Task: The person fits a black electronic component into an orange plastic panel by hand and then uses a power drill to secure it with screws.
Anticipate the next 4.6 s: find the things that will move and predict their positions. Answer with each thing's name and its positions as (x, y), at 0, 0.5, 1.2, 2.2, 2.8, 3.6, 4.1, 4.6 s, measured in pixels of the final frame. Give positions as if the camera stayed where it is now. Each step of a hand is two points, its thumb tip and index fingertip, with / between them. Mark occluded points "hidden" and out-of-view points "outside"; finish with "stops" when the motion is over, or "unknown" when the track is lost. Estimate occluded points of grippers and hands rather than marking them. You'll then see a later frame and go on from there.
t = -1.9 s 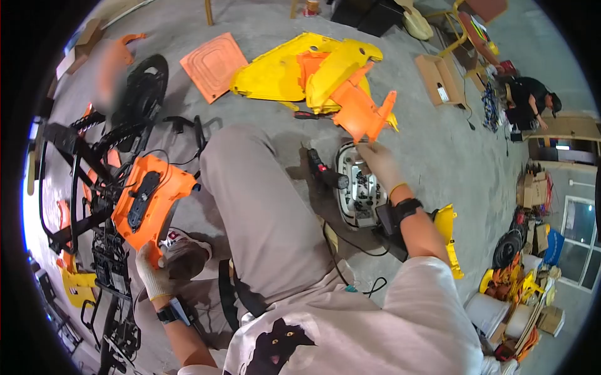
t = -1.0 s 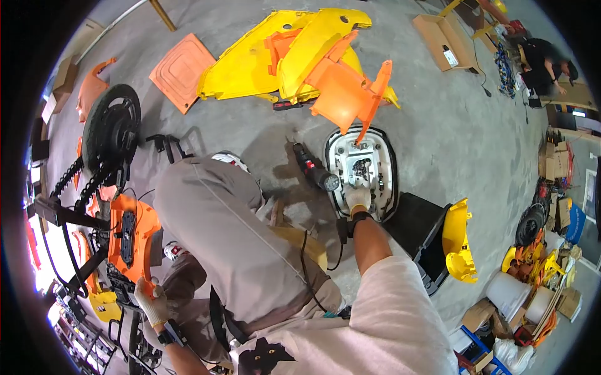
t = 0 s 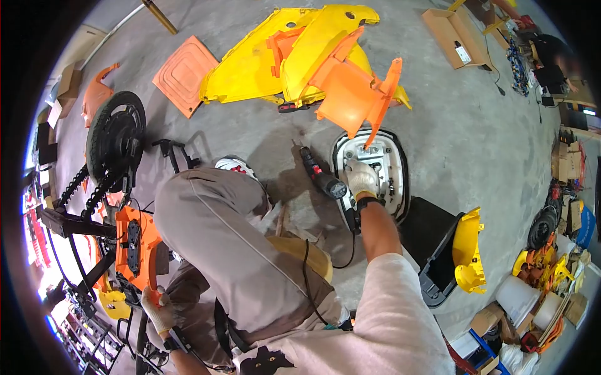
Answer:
right hand: (347, 168)/(350, 166) (361, 172)/(364, 171) (346, 169)/(351, 168) (373, 199)/(375, 194) (369, 182)/(368, 178) (362, 177)/(366, 175) (361, 173)/(367, 175) (335, 190)/(329, 195)

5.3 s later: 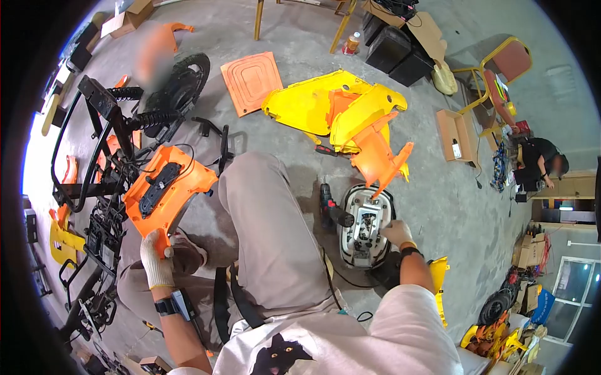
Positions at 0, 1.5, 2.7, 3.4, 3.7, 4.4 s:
orange plastic panel with black electronic component: (165, 190) (155, 200) (159, 204) (152, 206) (154, 203) (156, 203)
right hand: (383, 229)/(387, 229) (145, 178)/(149, 178) (148, 180)/(154, 180) (138, 217)/(141, 217) stops

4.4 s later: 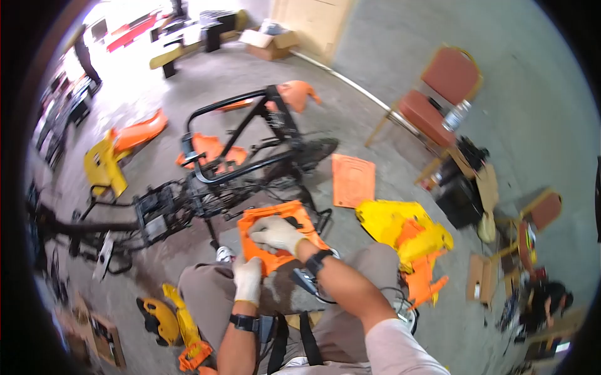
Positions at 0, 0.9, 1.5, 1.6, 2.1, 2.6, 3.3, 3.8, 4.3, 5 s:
orange plastic panel with black electronic component: (277, 235) (275, 233) (274, 233) (274, 234) (275, 233) (272, 229) (272, 228) (260, 229) (269, 231) (265, 226)
left hand: (259, 258)/(259, 247) (244, 257)/(243, 248) (245, 256)/(241, 244) (246, 256)/(241, 244) (243, 248)/(243, 240) (226, 247)/(235, 244) (226, 250)/(236, 249) (227, 251)/(227, 250) (239, 252)/(240, 251) (237, 265)/(240, 254)
right hand: (253, 236)/(252, 237) (248, 239)/(251, 239) (252, 237)/(256, 234) (253, 238)/(256, 235) (247, 238)/(248, 237) (238, 237)/(241, 235) (237, 237)/(238, 234) (259, 238)/(263, 239) (405, 338)/(405, 342) (380, 347)/(379, 347)

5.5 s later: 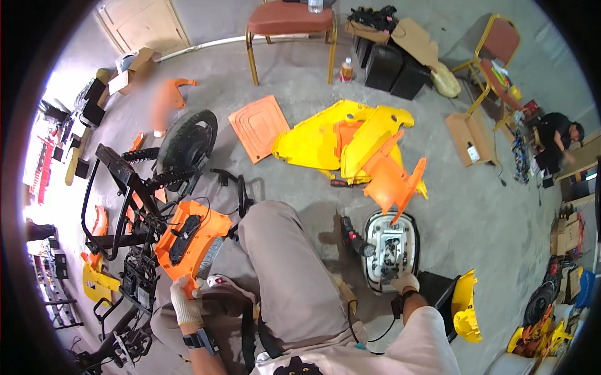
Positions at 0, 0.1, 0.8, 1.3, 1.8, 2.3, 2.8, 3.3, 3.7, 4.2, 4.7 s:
right hand: (396, 279)/(401, 280) (398, 278)/(401, 284) (235, 246)/(255, 251) (194, 205)/(198, 204) (193, 207)/(198, 206) (193, 210)/(200, 207) (193, 222)/(206, 216) (196, 213)/(197, 211) (196, 210)/(200, 211) (196, 215)/(202, 212) (197, 218)/(205, 213)

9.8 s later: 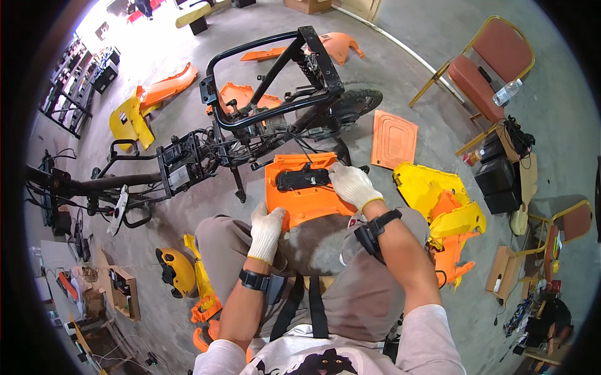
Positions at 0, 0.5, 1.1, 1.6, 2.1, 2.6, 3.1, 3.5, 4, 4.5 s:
right hand: (335, 173)/(335, 173) (333, 173)/(333, 173) (336, 171)/(336, 171) (336, 171)/(335, 169) (334, 176)/(338, 178) (334, 173)/(336, 177) (330, 166)/(331, 168) (316, 155)/(313, 157) stops

